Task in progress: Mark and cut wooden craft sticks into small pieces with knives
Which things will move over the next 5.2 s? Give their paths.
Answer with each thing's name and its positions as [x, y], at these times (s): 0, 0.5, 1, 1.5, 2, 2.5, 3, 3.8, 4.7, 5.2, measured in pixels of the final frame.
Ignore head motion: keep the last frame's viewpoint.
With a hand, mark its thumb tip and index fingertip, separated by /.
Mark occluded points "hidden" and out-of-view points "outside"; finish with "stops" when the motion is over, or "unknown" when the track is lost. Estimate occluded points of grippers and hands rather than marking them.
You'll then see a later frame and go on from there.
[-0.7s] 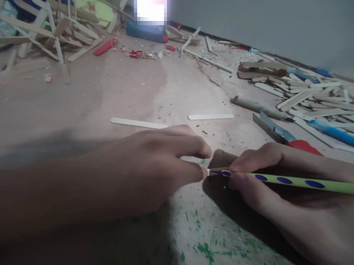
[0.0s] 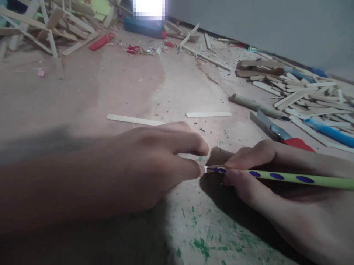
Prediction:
green pencil with purple spots: [288, 177] [305, 179] [318, 178] [313, 179] [312, 176] [312, 176] [314, 177] outside outside outside
wooden craft stick: [206, 169] [207, 169] [207, 169] [207, 170] [208, 169] [207, 169] [208, 169] [219, 165] [211, 162] [210, 162]
left hand: [185, 163]/[191, 181] [183, 164]/[191, 184] [184, 165]/[192, 182] [184, 165]/[191, 184] [184, 163]/[195, 182] [185, 165]/[195, 181] [186, 164]/[197, 181] [198, 173]/[208, 173] [182, 168]/[202, 175] [184, 168]/[201, 174]
right hand: [225, 165]/[232, 180] [222, 165]/[231, 182] [223, 168]/[235, 181] [224, 167]/[236, 183] [225, 164]/[236, 179] [229, 163]/[239, 182] [230, 164]/[241, 181] [266, 133]/[270, 143] [236, 160]/[247, 173] [238, 159]/[248, 172]

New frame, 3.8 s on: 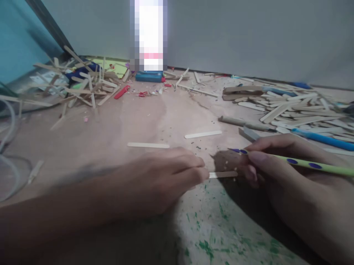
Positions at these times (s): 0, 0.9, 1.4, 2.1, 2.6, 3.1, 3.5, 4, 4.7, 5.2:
green pencil with purple spots: [304, 163] [303, 169] [307, 168] [309, 169] [312, 168] [315, 168] [308, 167] [308, 167] [304, 172] [302, 172]
left hand: [196, 182]/[206, 182] [186, 179]/[202, 185] [187, 179]/[202, 184] [187, 180]/[203, 184] [187, 180]/[203, 183] [187, 179]/[202, 184] [187, 180]/[203, 183] [186, 179]/[203, 183] [186, 180]/[199, 186] [187, 179]/[200, 186]
right hand: [242, 149]/[249, 156] [226, 170]/[235, 180] [227, 170]/[236, 180] [227, 170]/[236, 180] [229, 171]/[238, 180] [231, 170]/[237, 180] [230, 171]/[238, 181] [230, 171]/[238, 180] [224, 172]/[228, 182] [224, 171]/[229, 182]

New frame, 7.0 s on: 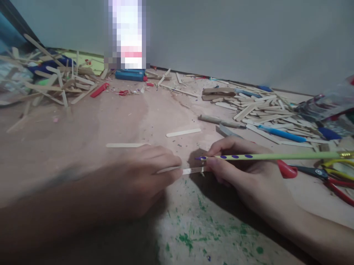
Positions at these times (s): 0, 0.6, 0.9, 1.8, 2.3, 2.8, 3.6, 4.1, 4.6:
green pencil with purple spots: [274, 156] [275, 151] [264, 149] [252, 163] [250, 164] [252, 164] [276, 157] [258, 154] [252, 146]
wooden craft stick: [188, 171] [188, 171] [187, 171] [186, 173] [186, 173] [186, 173] [185, 174] [183, 176] [147, 123]
left hand: [171, 178]/[184, 179] [167, 178]/[179, 182] [166, 179]/[179, 182] [167, 179]/[179, 184] [166, 180]/[178, 186] [167, 178]/[179, 187] [170, 179]/[179, 181] [164, 174]/[177, 178] [133, 125]/[139, 132]
right hand: [204, 157]/[209, 161] [257, 111]/[284, 161] [231, 123]/[209, 147] [202, 152]/[227, 173] [201, 153]/[224, 175] [202, 154]/[225, 175] [202, 140]/[222, 165] [207, 133]/[200, 136] [204, 133]/[201, 135]

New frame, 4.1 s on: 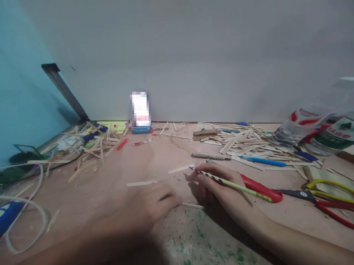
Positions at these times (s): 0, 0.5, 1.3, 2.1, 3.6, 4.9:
green pencil with purple spots: [230, 184] [229, 177] [228, 177] [233, 180] [226, 191] [225, 191]
wooden craft stick: [185, 205] [158, 165] [161, 168] stops
wooden craft stick: [181, 169] [181, 169] [172, 170] [179, 197] [183, 198] [184, 197]
left hand: [172, 204]/[182, 208] [149, 168]/[153, 172] [170, 193]/[177, 187] [171, 198]/[176, 199] [177, 199]/[185, 201] [175, 197]/[183, 202]
right hand: [194, 172]/[194, 173] [195, 170]/[196, 171] [194, 174]/[193, 173] [194, 182]/[194, 183] [189, 196]/[191, 201] [189, 196]/[191, 201]

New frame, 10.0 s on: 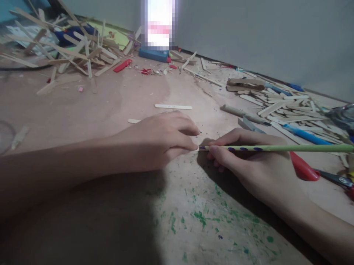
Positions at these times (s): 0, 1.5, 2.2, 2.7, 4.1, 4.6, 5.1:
green pencil with purple spots: [279, 148] [280, 148] [279, 148] [279, 147] [277, 146] [292, 142] [285, 142]
wooden craft stick: [197, 149] [199, 149] [199, 149] [199, 149] [197, 115] stops
wooden craft stick: [138, 121] [138, 121] [138, 121] [138, 121] hidden [150, 123] [172, 142]
left hand: [192, 146]/[196, 154] [192, 146]/[196, 153] [191, 147]/[197, 152] [192, 147]/[197, 152] [168, 109]/[177, 117] [149, 117]/[150, 127] [169, 140]/[168, 150]
right hand: [209, 147]/[211, 153] [211, 146]/[216, 153] [212, 146]/[217, 153] [213, 147]/[217, 153] [215, 130]/[207, 144] [227, 121]/[216, 135] [224, 123]/[216, 137]

